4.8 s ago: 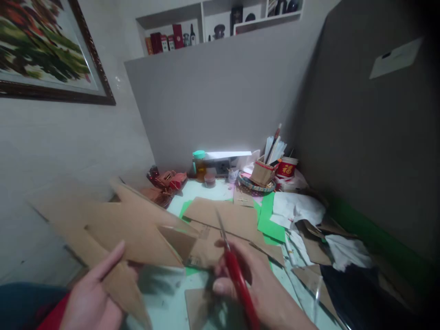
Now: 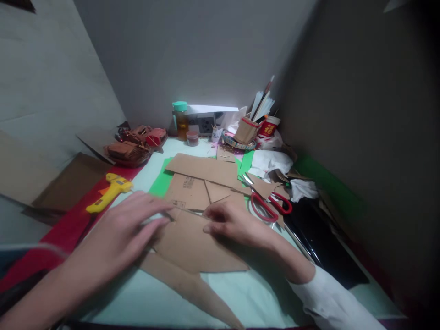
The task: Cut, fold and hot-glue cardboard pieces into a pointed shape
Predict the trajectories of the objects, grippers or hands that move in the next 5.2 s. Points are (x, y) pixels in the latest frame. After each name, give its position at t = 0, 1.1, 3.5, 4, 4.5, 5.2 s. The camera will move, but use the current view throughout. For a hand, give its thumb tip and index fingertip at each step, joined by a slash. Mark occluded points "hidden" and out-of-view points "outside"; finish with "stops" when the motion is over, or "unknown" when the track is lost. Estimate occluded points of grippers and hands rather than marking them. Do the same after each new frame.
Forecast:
pointed cardboard cutout: (189, 247) (181, 248) hidden hidden (180, 291) (186, 274)
left hand: (167, 219)/(174, 212) (121, 199)/(131, 173) unknown

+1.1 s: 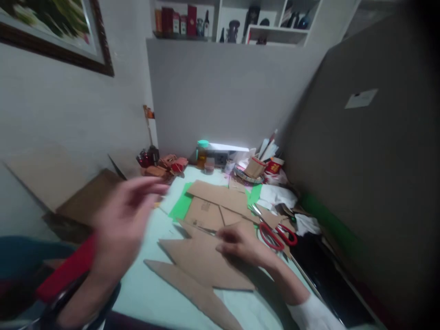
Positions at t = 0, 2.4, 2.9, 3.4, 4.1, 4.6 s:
pointed cardboard cutout: (203, 263) hidden hidden (202, 301) (208, 286) (214, 282)

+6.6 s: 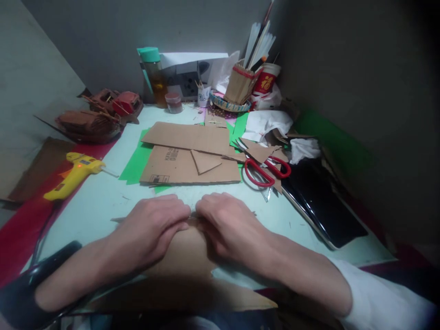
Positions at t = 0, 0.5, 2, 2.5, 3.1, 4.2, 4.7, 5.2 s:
pointed cardboard cutout: (184, 257) (179, 247) (181, 271) (181, 253) (192, 243) (178, 222) (167, 221) (176, 231)
left hand: (186, 219)/(176, 232) (165, 214)/(162, 230) (178, 228)/(180, 236) (148, 228)/(159, 234) (155, 222)/(169, 214) (171, 212)/(166, 206) (171, 208)/(164, 197) (167, 207)/(159, 198)
right hand: (208, 226)/(205, 228) (206, 215)/(201, 223) (194, 223)/(198, 242) (217, 220)/(212, 238) (234, 192)/(231, 204) (207, 212)/(201, 203) (199, 214)/(188, 218) (178, 226)/(171, 208)

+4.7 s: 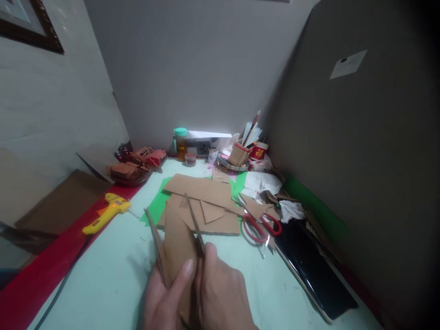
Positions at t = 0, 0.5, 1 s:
pointed cardboard cutout: (180, 266) (188, 275) (176, 274)
left hand: (187, 253)/(177, 243) (184, 252)/(172, 243) (185, 256)/(181, 255)
right hand: (206, 262)/(197, 264) (196, 267)/(189, 252) (195, 271)/(186, 262)

